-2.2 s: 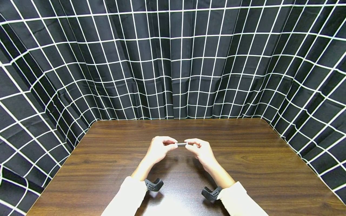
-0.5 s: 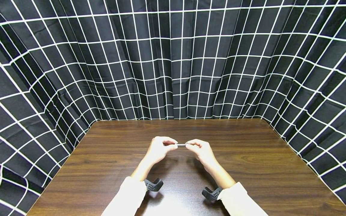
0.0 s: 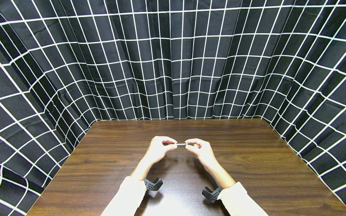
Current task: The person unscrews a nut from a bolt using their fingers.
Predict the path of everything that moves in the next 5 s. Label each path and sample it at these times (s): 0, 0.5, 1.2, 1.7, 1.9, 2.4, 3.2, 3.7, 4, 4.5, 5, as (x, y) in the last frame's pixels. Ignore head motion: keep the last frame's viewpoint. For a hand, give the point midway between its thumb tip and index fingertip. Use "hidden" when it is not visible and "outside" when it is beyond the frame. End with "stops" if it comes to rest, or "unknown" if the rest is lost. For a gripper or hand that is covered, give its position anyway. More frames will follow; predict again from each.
silver bolt: (181, 144) (180, 144) (181, 145) (181, 146) (181, 145) (180, 145) (180, 145) (176, 149) (175, 152) (173, 154) (172, 156)
small metal nut: (187, 144) (186, 144) (187, 145) (186, 146) (187, 146) (186, 146) (186, 145) (187, 151) (191, 153) stops
left hand: (180, 145) (180, 145) (180, 145) (180, 145) (180, 146) (180, 146) (178, 146) (176, 150) (175, 152) (173, 154) (172, 156)
right hand: (190, 145) (190, 145) (191, 145) (190, 146) (190, 146) (189, 147) (189, 147) (190, 152) (194, 154) stops

